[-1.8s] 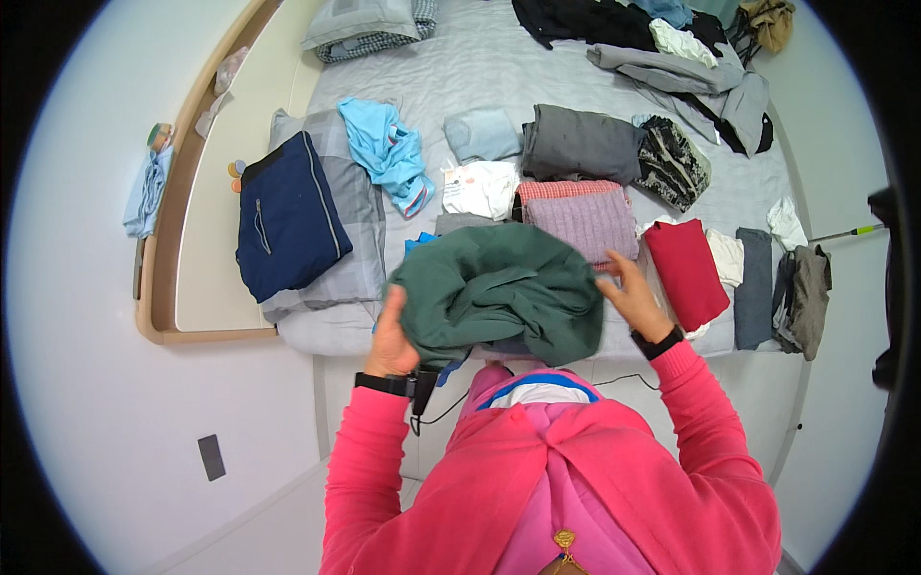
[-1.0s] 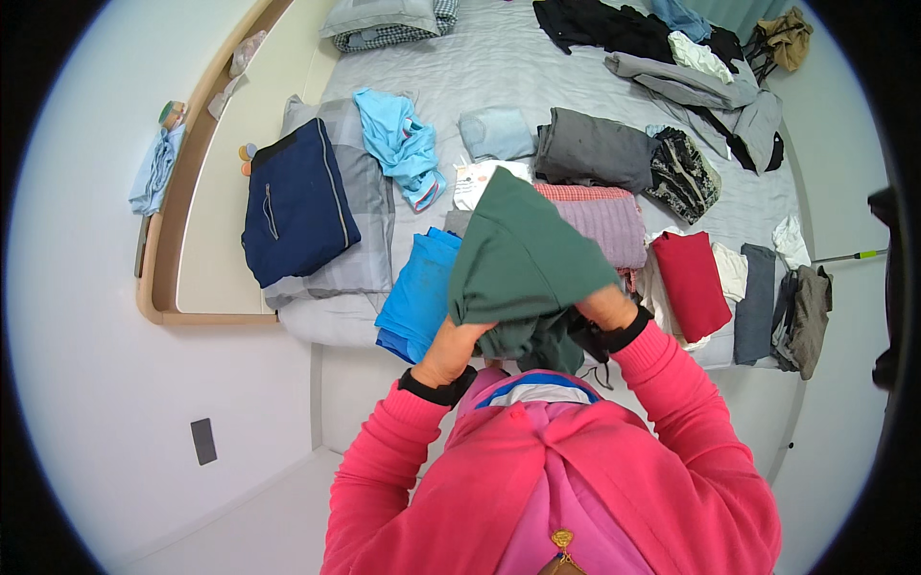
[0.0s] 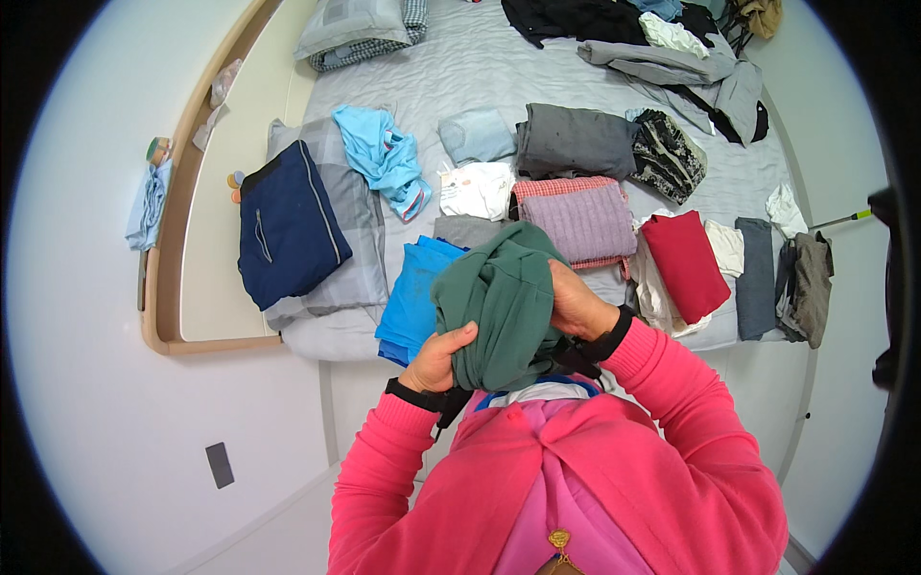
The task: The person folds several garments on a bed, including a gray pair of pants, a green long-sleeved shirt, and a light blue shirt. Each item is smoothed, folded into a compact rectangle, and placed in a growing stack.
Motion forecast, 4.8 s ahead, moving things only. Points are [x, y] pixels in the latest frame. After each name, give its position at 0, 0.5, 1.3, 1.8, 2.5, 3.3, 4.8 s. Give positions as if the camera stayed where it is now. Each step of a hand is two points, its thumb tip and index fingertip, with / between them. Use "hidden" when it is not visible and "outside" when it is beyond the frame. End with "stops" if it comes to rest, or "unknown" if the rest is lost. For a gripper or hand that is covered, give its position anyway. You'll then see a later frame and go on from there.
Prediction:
dark green polo shirt: [501, 302] [485, 305] [505, 234] [498, 256] [549, 257] [549, 273] [477, 245]
left hand: [473, 326]/[492, 302] [421, 310]/[425, 283] [508, 307]/[512, 286] [420, 305]/[414, 305] [386, 344]/[436, 299] [451, 322]/[447, 285] [505, 362]/[458, 318]
right hand: [519, 267]/[493, 270] [573, 266]/[559, 271] [563, 166]/[516, 141] [568, 240]/[528, 193] [739, 232]/[714, 182] [698, 243]/[682, 220] [542, 202]/[478, 161]

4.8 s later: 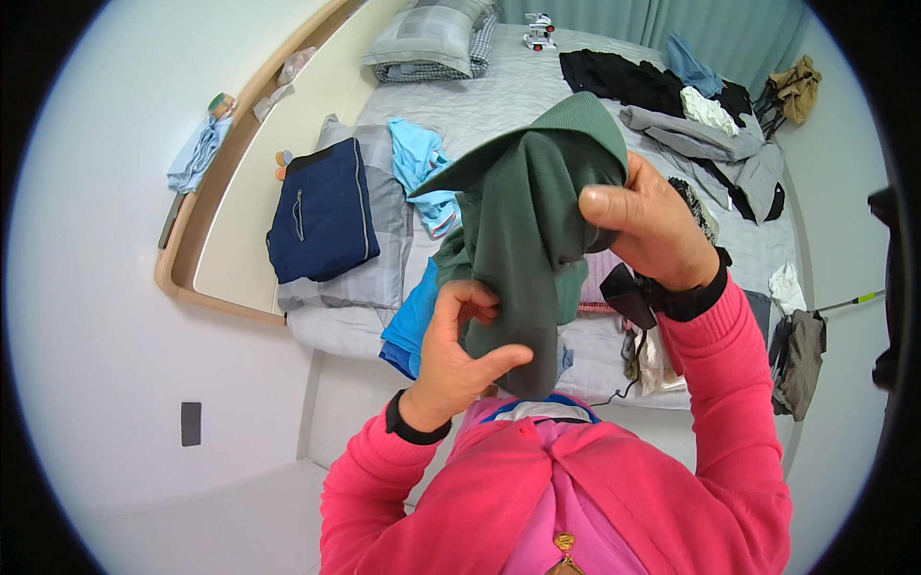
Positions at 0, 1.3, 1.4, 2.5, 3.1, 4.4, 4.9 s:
dark green polo shirt: [525, 230] [301, 257] [302, 255] [414, 256] [411, 260] [438, 300] [429, 287]
left hand: [521, 345]/[488, 301] [195, 202]/[196, 192] [191, 195]/[193, 186] [343, 211]/[371, 196] [346, 222]/[374, 206] [363, 253]/[366, 197] [269, 178]/[276, 170]
right hand: [586, 191]/[543, 164] [389, 234]/[390, 170] [396, 253]/[393, 178] [437, 346]/[444, 334] [421, 325]/[435, 321] [524, 358]/[558, 358] [692, 363]/[713, 369]

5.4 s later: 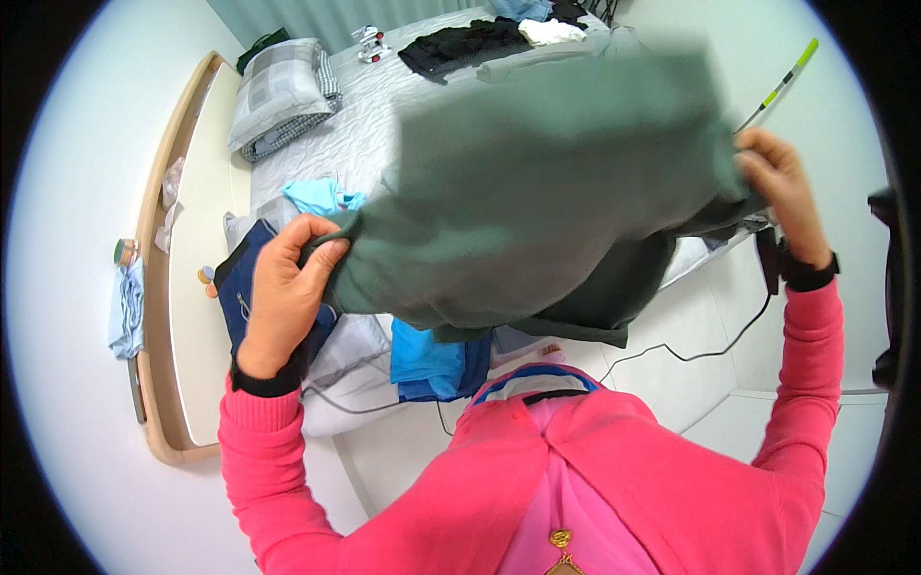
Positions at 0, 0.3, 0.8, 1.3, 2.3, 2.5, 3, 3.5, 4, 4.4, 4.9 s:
dark green polo shirt: [532, 194] [557, 229] [577, 243] [564, 253] [579, 314] [598, 260] [678, 296] [667, 319] [597, 359] [658, 254] [689, 222]
left hand: [306, 230]/[306, 226] [300, 198]/[300, 202] [277, 225]/[289, 235] [570, 280]/[569, 254] [549, 346]/[559, 333] [523, 316]/[516, 301] [563, 428]/[555, 411] [553, 450]/[532, 433] [562, 360]/[547, 356] [533, 238]/[556, 205] [528, 242]/[525, 213]
right hand: [766, 133]/[751, 114] [784, 150]/[773, 143] [810, 205]/[801, 216] [590, 266]/[578, 264] [586, 258]/[578, 254] [675, 160]/[659, 149] [734, 176]/[707, 162] [729, 214]/[714, 211] [641, 355]/[623, 286] [791, 183]/[773, 158] [838, 104]/[824, 100]

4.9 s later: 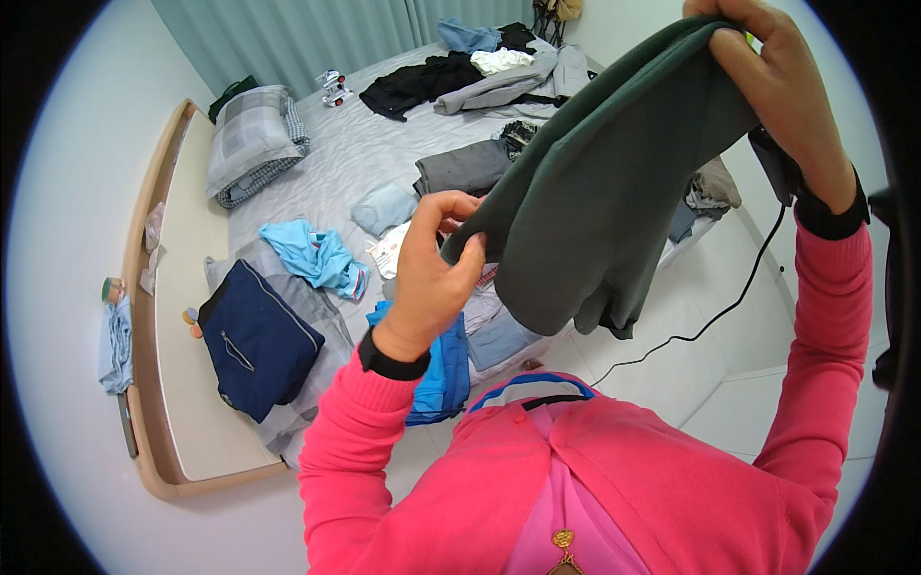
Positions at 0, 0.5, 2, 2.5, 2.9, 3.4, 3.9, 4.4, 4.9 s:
dark green polo shirt: [604, 187] [610, 195] [629, 195] [653, 241] [602, 167] [612, 197] [568, 269] [389, 342] [404, 356]
left hand: [474, 239]/[467, 213] [500, 294]/[533, 281] [558, 330]/[539, 312] [533, 294]/[527, 278] [426, 156]/[409, 151] [395, 158]/[394, 118] [424, 345]/[419, 329] [338, 409]/[336, 407] [351, 423]/[347, 423]
right hand: [722, 43]/[710, 46] [753, 54]/[736, 56] [775, 77]/[753, 69] [812, 122]/[797, 123] [822, 122]/[809, 103] [836, 149]/[821, 137] [713, 69]/[701, 59] [331, 265]/[332, 268] [405, 298]/[402, 298]

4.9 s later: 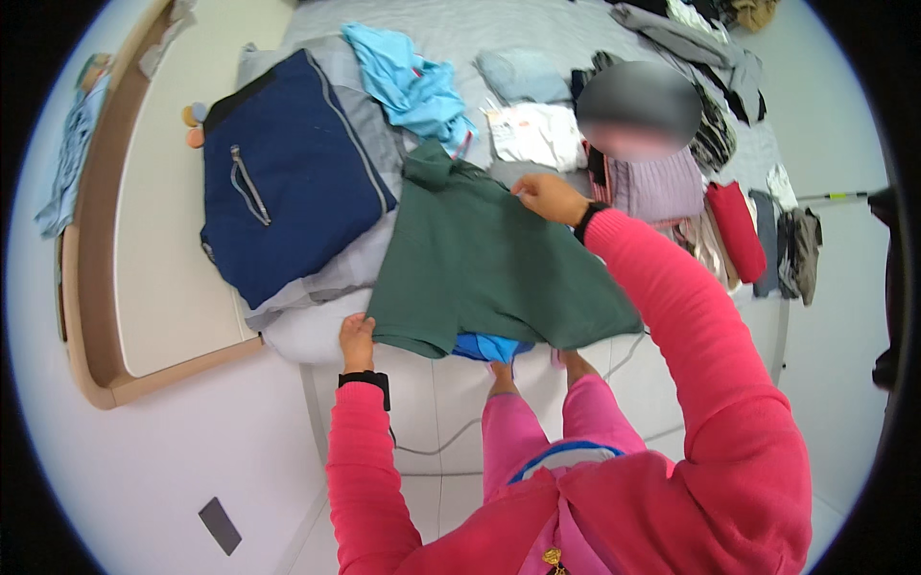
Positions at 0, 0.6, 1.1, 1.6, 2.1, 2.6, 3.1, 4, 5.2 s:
dark green polo shirt: [482, 266] [487, 273] [516, 284] [532, 285] [536, 282] [535, 285] [543, 288] [499, 272] [482, 240]
left hand: [368, 317]/[362, 315] [540, 375]/[531, 367] [561, 354]/[551, 344] [590, 356]/[589, 346] [587, 352]/[570, 343] [585, 354]/[583, 342] [600, 352]/[600, 344] [504, 363]/[500, 364] [476, 278]/[462, 265]
right hand: [523, 197]/[516, 194] [629, 331]/[642, 313] [648, 324]/[646, 325] [634, 368]/[634, 354] [642, 386]/[638, 382] [640, 391]/[634, 383] [655, 362]/[638, 360] [623, 340]/[615, 336] [469, 236]/[478, 233]

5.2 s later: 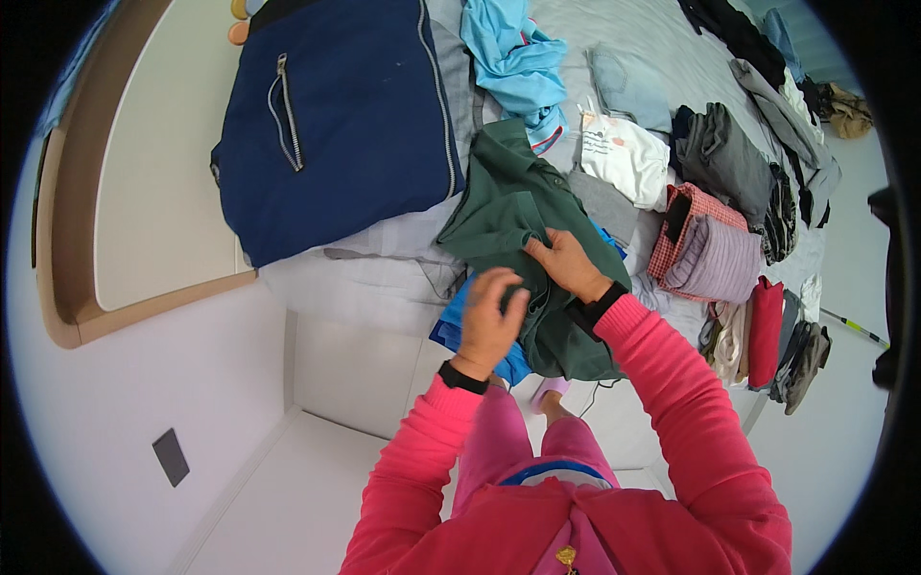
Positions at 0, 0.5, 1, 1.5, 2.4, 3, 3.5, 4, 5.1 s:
dark green polo shirt: [530, 244] [531, 251] [533, 257] [561, 267] [574, 337] [616, 362] [628, 423] [542, 303] [561, 338]
left hand: [518, 295]/[509, 276] [474, 236]/[468, 232] [452, 264]/[450, 242] [553, 343]/[562, 320] [571, 346]/[567, 325] [601, 398]/[607, 388] [634, 476]/[649, 456] [503, 293]/[484, 265] [550, 378]/[548, 353]
right hand: [526, 245]/[533, 242] [544, 223]/[553, 190] [505, 321]/[514, 272] [595, 297]/[558, 284] [634, 366]/[626, 361] [681, 354]/[684, 332] [697, 434]/[698, 426] [592, 227]/[582, 208] [599, 364]/[613, 330]

